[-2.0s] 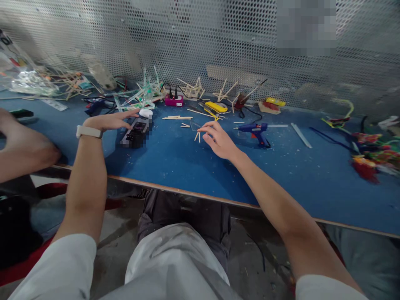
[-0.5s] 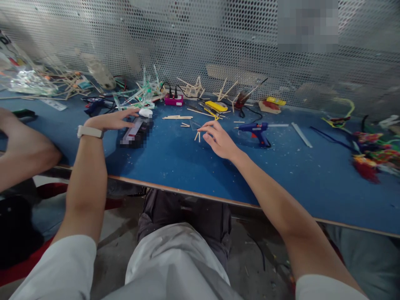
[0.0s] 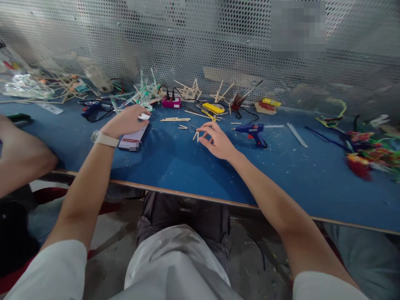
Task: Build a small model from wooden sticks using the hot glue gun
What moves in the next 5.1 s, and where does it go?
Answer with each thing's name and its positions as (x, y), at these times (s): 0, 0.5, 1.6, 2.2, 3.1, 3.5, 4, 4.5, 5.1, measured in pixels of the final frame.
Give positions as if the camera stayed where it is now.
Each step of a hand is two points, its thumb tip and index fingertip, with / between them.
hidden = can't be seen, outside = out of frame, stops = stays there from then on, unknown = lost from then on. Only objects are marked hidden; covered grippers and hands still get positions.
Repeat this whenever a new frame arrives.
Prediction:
small V-shaped wooden stick piece: (196, 135) (204, 128) stops
left hand: (149, 122)/(152, 117) (203, 127)/(204, 128) (209, 129)/(204, 131) (205, 129)/(204, 129) (204, 125)/(204, 127) (204, 126)/(204, 129) stops
right hand: (199, 137)/(195, 132) (205, 131)/(201, 123) (203, 132)/(201, 124) (202, 134)/(206, 124) (203, 130)/(205, 128) (206, 130)/(206, 128) (207, 125)/(207, 126) (206, 128)/(206, 127) (206, 129)/(205, 130)

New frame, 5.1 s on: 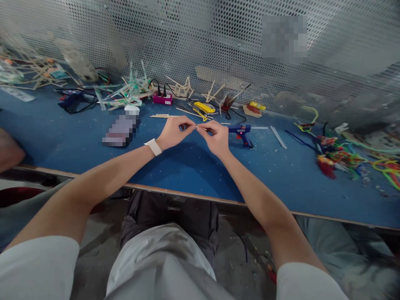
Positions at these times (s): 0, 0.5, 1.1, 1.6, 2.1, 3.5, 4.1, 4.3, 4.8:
blue hot glue gun: (241, 132) (241, 132) (241, 132) (241, 132) (241, 132) (241, 132) (241, 132) (241, 132) (233, 130)
left hand: (194, 127)/(196, 129) (195, 125)/(197, 126) (194, 126)/(198, 127) (194, 127)/(196, 126) (195, 129)/(196, 129) (194, 128)/(195, 129) (195, 130)/(192, 126) (195, 130)/(191, 125) (195, 127)/(189, 123)
right hand: (196, 127)/(196, 128) (196, 126)/(196, 127) (195, 127)/(194, 130) (194, 127)/(194, 129) (194, 128)/(194, 130) (192, 127)/(195, 131) (313, 113)/(291, 102) (268, 117)/(259, 121) (222, 133)/(228, 134)

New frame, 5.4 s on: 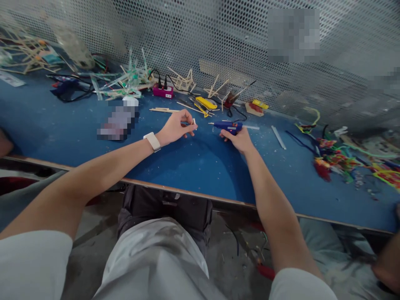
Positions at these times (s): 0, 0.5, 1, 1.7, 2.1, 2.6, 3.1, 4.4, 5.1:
blue hot glue gun: (230, 127) (229, 127) (229, 128) (231, 127) (228, 128) (225, 129) (222, 130) stops
left hand: (197, 126)/(190, 123) (189, 125)/(185, 122) (194, 128)/(190, 127) (196, 125)/(192, 126) (199, 129)/(193, 129) (201, 129)/(196, 133) (205, 130)/(196, 134) (200, 130)/(197, 133) (199, 131)/(196, 132)
right hand: (219, 131)/(222, 133) (217, 131)/(220, 135) (218, 131)/(221, 135) (220, 129)/(220, 135) (219, 128)/(218, 138) (215, 130)/(221, 141) (214, 131)/(222, 141) (211, 133)/(224, 144) (211, 133)/(224, 145)

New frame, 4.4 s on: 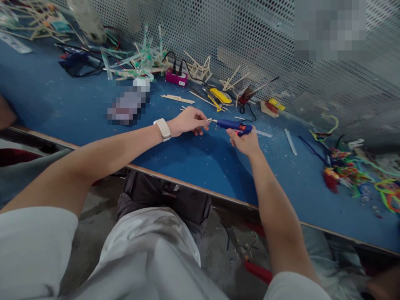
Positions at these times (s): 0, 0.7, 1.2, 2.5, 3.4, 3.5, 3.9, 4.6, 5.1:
small V-shaped wooden stick piece: (208, 121) (208, 122) (208, 121) (207, 122) (209, 120) (209, 119) (210, 117) (208, 116) (209, 112)
blue hot glue gun: (237, 127) (237, 127) (237, 127) (235, 128) (237, 127) (238, 127) (240, 126) (251, 123) (246, 122)
left hand: (212, 124)/(208, 126) (210, 124)/(207, 126) (213, 125)/(207, 126) (212, 126)/(206, 127) (217, 123)/(207, 124) (217, 122)/(206, 124) (215, 119)/(206, 122) (211, 120)/(205, 122) (207, 114)/(207, 115)
right hand: (224, 128)/(235, 142) (223, 128)/(235, 142) (223, 128)/(235, 143) (223, 129)/(233, 139) (224, 129)/(232, 137) (224, 130)/(232, 137) (227, 127)/(233, 135) (241, 121)/(243, 128) (234, 121)/(235, 126)

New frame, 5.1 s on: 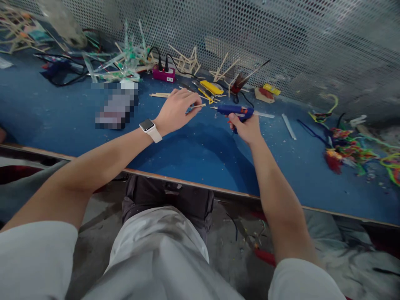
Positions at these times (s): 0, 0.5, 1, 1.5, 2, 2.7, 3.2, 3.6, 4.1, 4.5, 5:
small V-shaped wooden stick piece: (200, 106) (201, 110) (202, 110) (202, 111) (201, 107) (205, 114) (206, 117) (206, 118) (206, 120) stops
blue hot glue gun: (238, 112) (240, 114) (241, 115) (253, 109) (250, 116) stops
left hand: (198, 109)/(198, 110) (199, 113)/(198, 114) (202, 113)/(200, 114) (203, 114)/(199, 115) (204, 107)/(198, 111) (210, 117)/(203, 119) (210, 120)/(204, 121) (210, 121)/(204, 122) (209, 120)/(205, 123) stops
right hand: (226, 112)/(228, 118) (231, 115)/(229, 120) (236, 113)/(230, 121) (241, 106)/(247, 114) (255, 105)/(265, 104) (208, 118)/(208, 118) (208, 121)/(209, 116) (210, 119)/(208, 117) (208, 118)/(211, 119) stops

